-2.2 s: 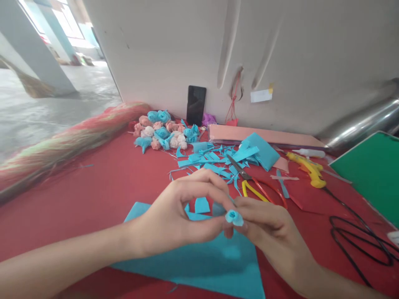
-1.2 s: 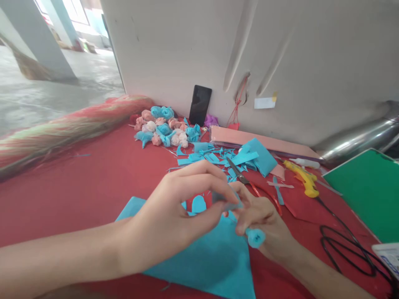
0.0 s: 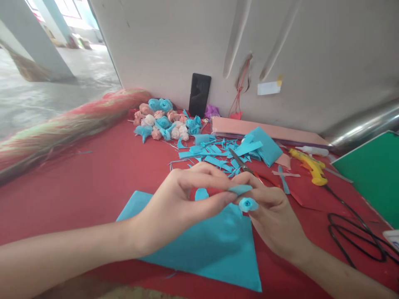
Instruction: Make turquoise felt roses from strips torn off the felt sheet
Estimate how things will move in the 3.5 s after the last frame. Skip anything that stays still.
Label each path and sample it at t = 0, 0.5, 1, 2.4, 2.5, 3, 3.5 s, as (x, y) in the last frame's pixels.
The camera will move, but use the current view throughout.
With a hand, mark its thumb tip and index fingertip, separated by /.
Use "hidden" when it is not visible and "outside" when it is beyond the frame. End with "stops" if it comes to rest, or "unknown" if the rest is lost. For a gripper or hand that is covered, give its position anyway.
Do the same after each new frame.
small turquoise felt rosebud: (248, 204) (247, 204) (239, 197) (243, 182) (241, 184) (233, 192) (230, 193)
rounded turquoise felt petal: (240, 190) (244, 193) (241, 191) (241, 192) (239, 194) (239, 201) (235, 203)
left hand: (230, 197)/(246, 201) (239, 207)/(256, 200) (237, 203)/(249, 202) (229, 187)/(237, 181) (231, 191)/(237, 191) (234, 204)/(237, 208) (232, 202)/(224, 207)
right hand: (242, 203)/(232, 200) (239, 200)/(227, 199) (233, 201)/(224, 199) (238, 199)/(237, 193) (239, 201)/(238, 197) (237, 210)/(239, 216) (225, 216)/(229, 224)

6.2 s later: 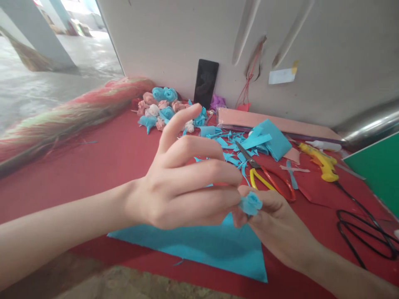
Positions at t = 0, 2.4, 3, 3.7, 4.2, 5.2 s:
small turquoise felt rosebud: (251, 203) (270, 225) (244, 198) (246, 200) (263, 197) (272, 203)
rounded turquoise felt petal: (249, 208) (268, 236) (238, 201) (238, 201) (253, 198) (263, 198)
left hand: (229, 189)/(227, 199) (263, 213)/(261, 211) (252, 209)/(261, 196) (244, 201)/(264, 206) (242, 187)/(264, 191) (253, 195)/(262, 207)
right hand: (248, 216)/(241, 225) (247, 229)/(238, 251) (230, 210)/(234, 228) (229, 213)/(229, 219) (243, 210)/(239, 209) (260, 204)/(248, 209)

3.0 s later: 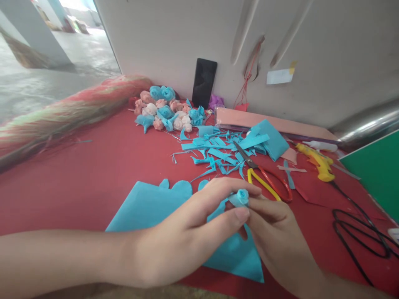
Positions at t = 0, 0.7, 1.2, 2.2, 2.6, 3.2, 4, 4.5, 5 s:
small turquoise felt rosebud: (241, 198) (242, 200) (259, 197) (268, 203) (263, 202) (256, 199) (257, 214) (255, 229) (243, 219)
rounded turquoise felt petal: (235, 201) (235, 201) (250, 198) (259, 198) (255, 198) (249, 195) hidden hidden hidden
left hand: (249, 209)/(258, 195) (241, 201)/(261, 206) (239, 187)/(261, 190) (249, 195)/(258, 207) (254, 200)/(252, 206) (248, 193)/(253, 192) (259, 222)/(262, 221) (256, 245)/(260, 243) (247, 233)/(250, 232)
right hand: (227, 210)/(231, 228) (226, 213)/(226, 219) (240, 209)/(236, 209) (256, 203)/(245, 209) (253, 209)/(248, 207) (249, 206)/(247, 217) (257, 212)/(248, 228) (254, 228)/(247, 246) (248, 223)/(244, 236)

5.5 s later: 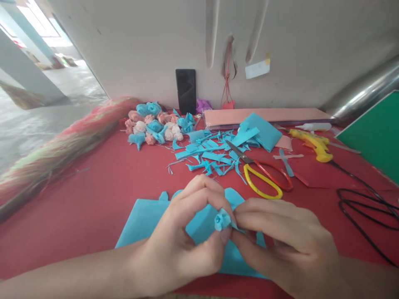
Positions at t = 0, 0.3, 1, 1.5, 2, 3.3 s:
small turquoise felt rosebud: (223, 220) (219, 217) (217, 214) (216, 213) (216, 213) (222, 209)
left hand: (227, 226)/(233, 232) (217, 224)/(231, 231) (216, 221)/(229, 229) (211, 220)/(227, 228) (214, 217)/(226, 223) (223, 214)/(225, 213)
right hand: (233, 221)/(236, 239) (227, 221)/(233, 236) (225, 223)/(232, 238) (232, 222)/(228, 233) (234, 215)/(229, 231) (235, 214)/(231, 234)

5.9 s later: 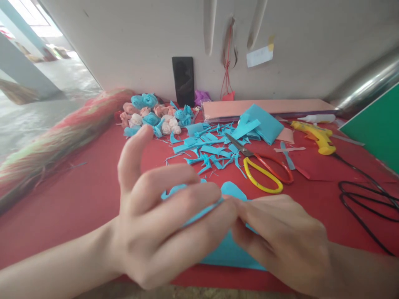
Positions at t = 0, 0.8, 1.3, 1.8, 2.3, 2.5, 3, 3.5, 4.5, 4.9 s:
small turquoise felt rosebud: hidden (225, 214) (229, 210) (225, 205) (221, 235) (218, 245) (213, 253) (213, 251) (228, 199) (228, 201)
left hand: (186, 218)/(199, 215) (215, 188)/(228, 203) (231, 224)/(231, 213) (223, 218)/(223, 216) (216, 225)/(222, 233) (219, 246)/(220, 247) (222, 242)/(213, 251) (223, 235)/(217, 242) (206, 197)/(215, 198) (212, 206)/(223, 202)
right hand: (235, 210)/(221, 209) (238, 211)/(224, 231) (225, 207)/(237, 243) (224, 218)/(225, 245) (231, 217)/(216, 227) (226, 216)/(213, 225) (231, 228)/(215, 238) (228, 222)/(215, 235) (236, 212)/(232, 235) (238, 216)/(232, 238)

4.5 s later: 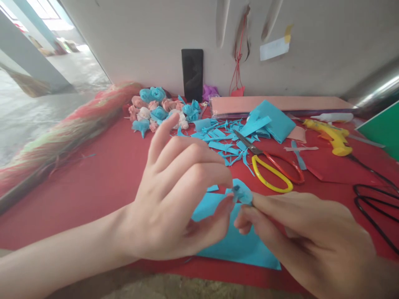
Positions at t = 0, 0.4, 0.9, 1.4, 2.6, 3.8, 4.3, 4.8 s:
small turquoise felt rosebud: (241, 194) (240, 196) (236, 201) (236, 202) (233, 205) (236, 201) (235, 195) (235, 201)
left hand: (218, 192)/(230, 192) (223, 201)/(235, 197) (230, 201)/(235, 204) (234, 212)/(244, 203) (236, 211)/(250, 208) (251, 222)/(254, 201) (243, 208)/(258, 202) (240, 207)/(259, 209)
right hand: (249, 208)/(243, 231) (251, 213)/(243, 234) (245, 212)/(235, 226) (250, 218)/(232, 220) (250, 219)/(230, 219) (246, 213)/(245, 247) (233, 213)/(234, 260) (230, 226)/(218, 254)

